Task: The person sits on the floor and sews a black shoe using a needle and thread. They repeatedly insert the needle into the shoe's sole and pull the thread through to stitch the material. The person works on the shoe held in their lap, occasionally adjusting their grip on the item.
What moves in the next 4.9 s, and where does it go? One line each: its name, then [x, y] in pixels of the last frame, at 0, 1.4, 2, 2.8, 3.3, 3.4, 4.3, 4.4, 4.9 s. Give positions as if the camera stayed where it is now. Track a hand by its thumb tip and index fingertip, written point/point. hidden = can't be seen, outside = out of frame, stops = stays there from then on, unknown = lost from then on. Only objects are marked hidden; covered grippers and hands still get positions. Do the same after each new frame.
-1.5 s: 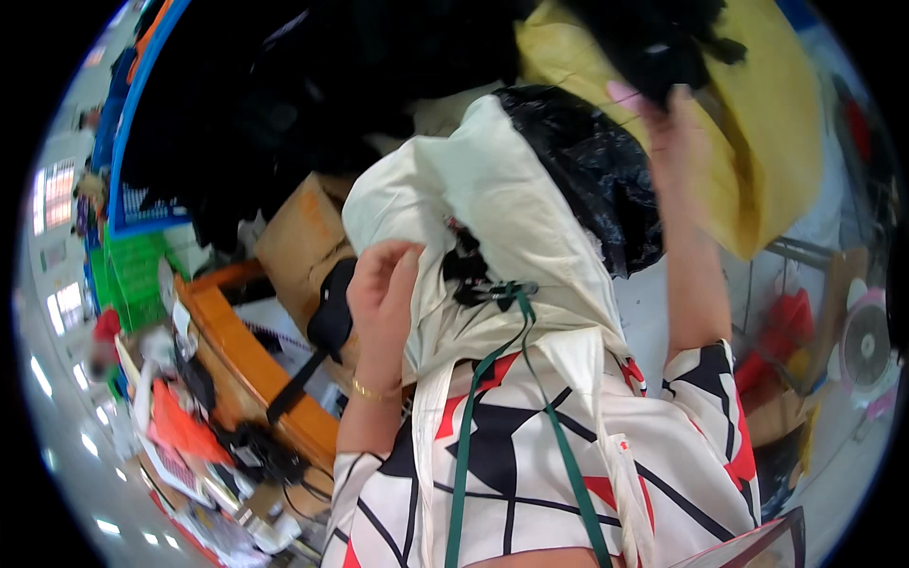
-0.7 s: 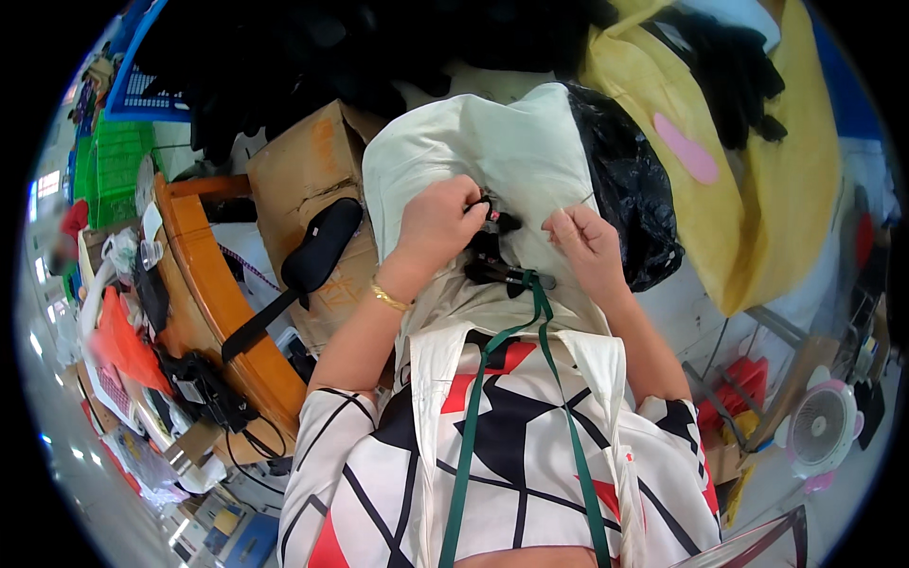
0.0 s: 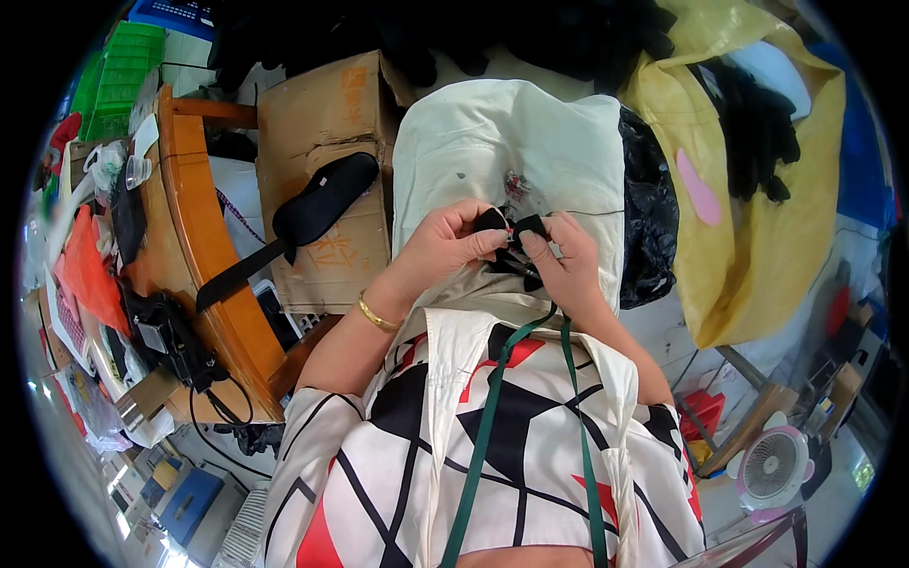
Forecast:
small black bow with pink gem: [510, 230] [506, 281] [503, 288] [503, 271] [480, 247] [480, 246] [410, 195] [422, 199] [361, 172]
sewing needle with black thread: [523, 236] [515, 283] [508, 286] [512, 265] [647, 264] [669, 265] [791, 269] [778, 255] [510, 215]
left hand: [498, 230]/[500, 228] [491, 292]/[501, 278] [494, 295]/[503, 281] [502, 287]/[503, 273] [497, 257]/[495, 250] [500, 255]/[498, 247] [418, 201]/[412, 194] [425, 203]/[419, 197] [408, 181]/[390, 163]
right hand: [528, 231]/[529, 233] [535, 290]/[527, 283] [530, 295]/[517, 287] [517, 274]/[513, 251] [575, 206]/[581, 186] [538, 233]/[543, 211] [804, 271]/[798, 278] [794, 259]/[788, 265] [517, 218]/[519, 211]

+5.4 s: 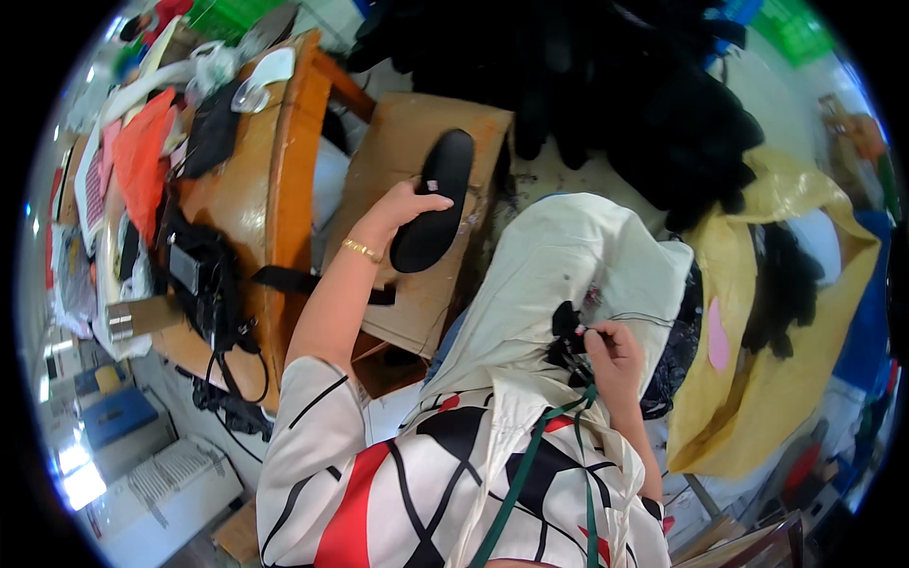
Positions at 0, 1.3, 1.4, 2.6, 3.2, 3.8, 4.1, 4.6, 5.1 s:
black cloth shoe: [433, 202] [549, 323] [551, 322] [555, 325] [554, 317] [548, 321] [539, 327] [591, 288] [598, 302]
sewing needle with black thread: [584, 329] [579, 333] [588, 331] [569, 337] [567, 333] [566, 315] [581, 338] [724, 363] [744, 420]
left hand: [445, 204]/[443, 197] [566, 324]/[567, 313] [566, 323]/[567, 311] [567, 339]/[568, 326] [559, 321]/[550, 313] [568, 332]/[570, 332] [575, 352]/[573, 345] [572, 335]/[575, 319] [598, 354]/[585, 335]
right hand: [587, 337]/[589, 332] [581, 347]/[580, 336] [591, 344]/[592, 330] [572, 346]/[568, 347] [571, 346]/[571, 341] [569, 338]/[576, 329] [587, 341]/[590, 337] [731, 364]/[724, 364] [748, 430]/[747, 430]

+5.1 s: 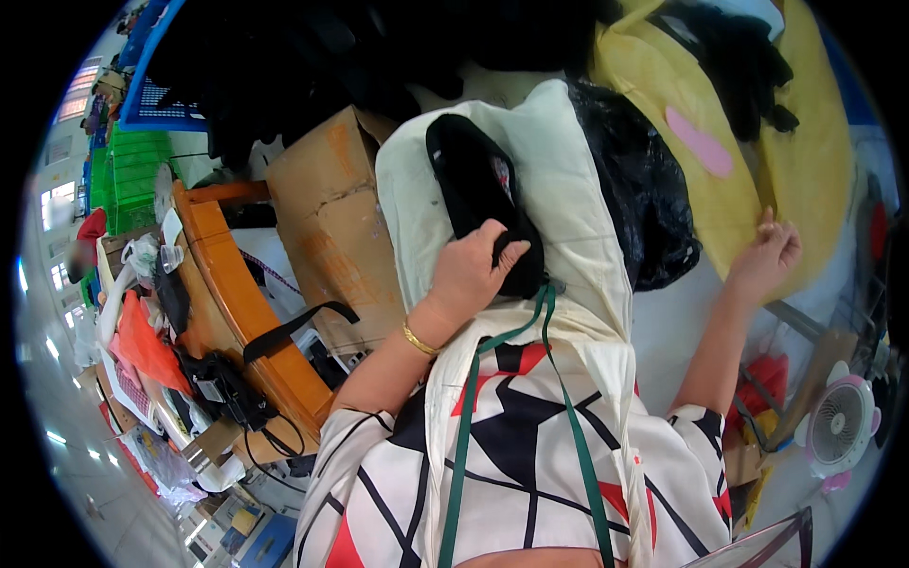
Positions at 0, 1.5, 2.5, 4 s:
small black bow with pink gem: hidden [497, 256] [518, 261] [517, 272]
sewing needle with black thread: [773, 216] [504, 253] [527, 266] [562, 227]
left hand: [525, 249]/[503, 238] [483, 245]/[485, 245] [511, 264]/[511, 251] [523, 276]/[521, 263]
right hand: [784, 226]/[783, 227] [524, 264]/[515, 253] [531, 269]/[530, 268] [574, 207]/[573, 225]

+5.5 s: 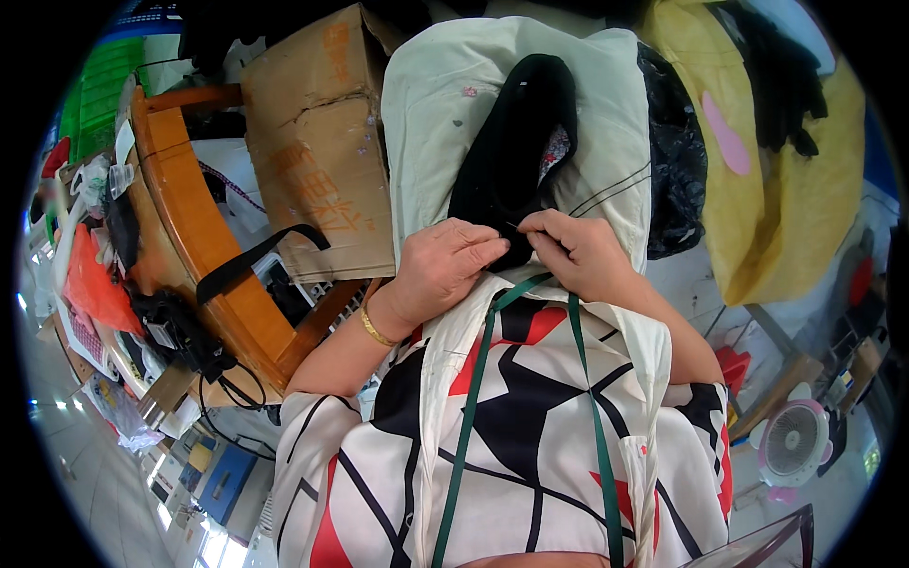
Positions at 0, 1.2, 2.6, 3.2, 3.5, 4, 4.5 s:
sewing needle with black thread: [514, 227] [490, 217] [514, 235] [512, 235] [509, 229] [498, 222] [479, 190]
left hand: [485, 256]/[503, 245] [494, 256]/[509, 243] [497, 242]/[492, 231] [493, 241]/[490, 230] [493, 243]/[491, 230] [484, 252]/[495, 233] [484, 257]/[497, 240]
right hand: [536, 239]/[528, 227] [515, 223]/[513, 209] [532, 245]/[525, 233] [531, 250]/[524, 236] [517, 243]/[522, 233] [508, 224]/[518, 218] [480, 193]/[494, 188]

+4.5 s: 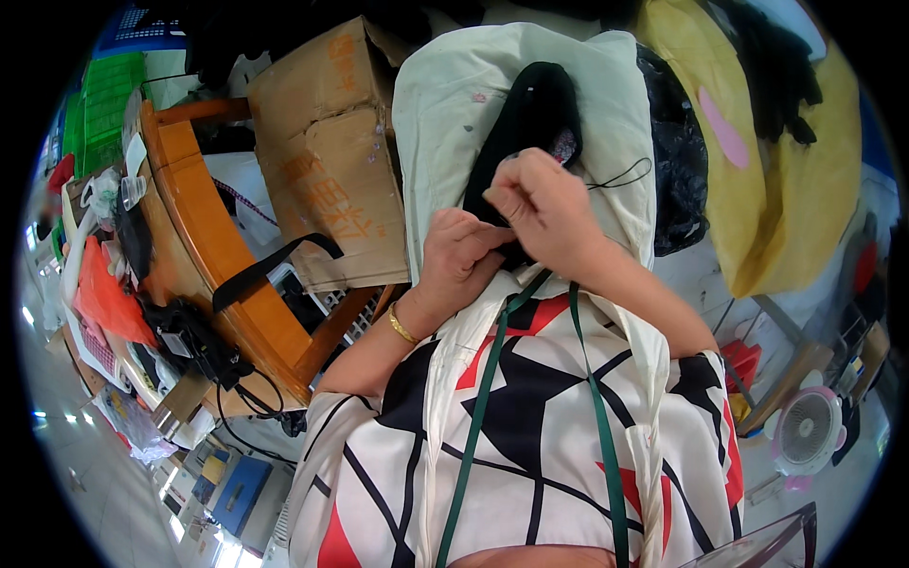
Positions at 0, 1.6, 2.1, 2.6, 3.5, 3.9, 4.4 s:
black cloth shoe: [521, 149] [519, 162] [497, 131] [497, 177] [499, 167] stops
small black bow with pink gem: hidden [509, 227] [491, 179] [468, 122] [485, 143] [492, 149] [488, 129]
sewing needle with black thread: [490, 192] hidden hidden [811, 138] [501, 106] [504, 113] [532, 142]
left hand: [496, 257]/[509, 241] [501, 229]/[486, 221] [443, 207]/[421, 192] [450, 81]/[438, 63] [481, 159]/[465, 140] [489, 160]/[475, 154] [481, 136]/[472, 120]

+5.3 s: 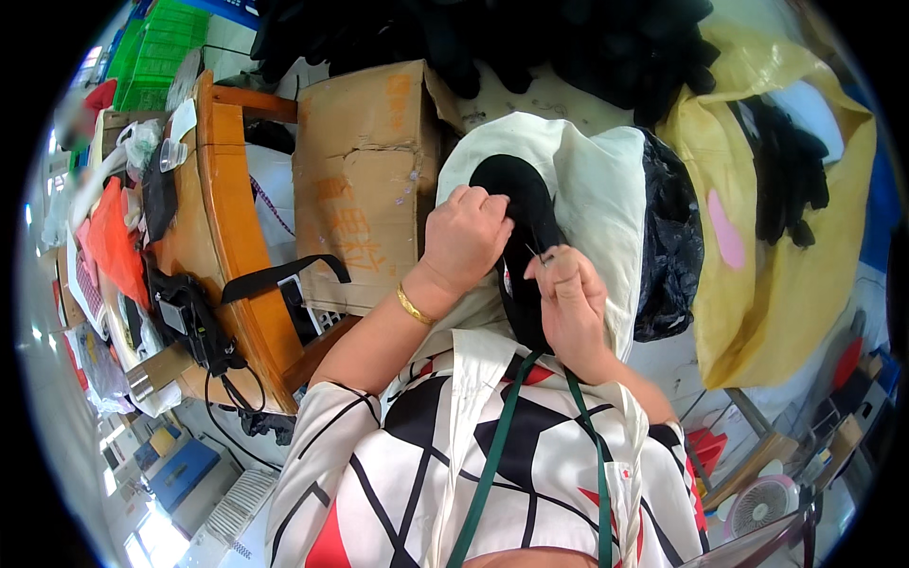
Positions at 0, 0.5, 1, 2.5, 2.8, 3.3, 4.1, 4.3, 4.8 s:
small black bow with pink gem: [513, 222] [504, 204] [497, 201] [495, 210] [499, 206] [495, 202] [492, 208] [493, 207] [497, 217]
sewing needle with black thread: [534, 251] [659, 268] [561, 228] [506, 212] [506, 209] [500, 197] [737, 212] [773, 219] [570, 159]
left hand: [505, 223]/[505, 204] [515, 218]/[493, 208] [503, 194]/[481, 195] [488, 196]/[484, 201] [490, 194]/[487, 199] [492, 200]/[492, 203] [499, 197]/[480, 209] [502, 197]/[488, 198] [502, 226]/[502, 195]
right hand: [562, 261]/[551, 292] [662, 278]/[661, 271] [568, 236]/[565, 235] [512, 225]/[515, 218] [513, 222]/[518, 215] [512, 206]/[516, 197] [754, 215]/[756, 216] [779, 226]/[778, 220] [565, 174]/[573, 179]

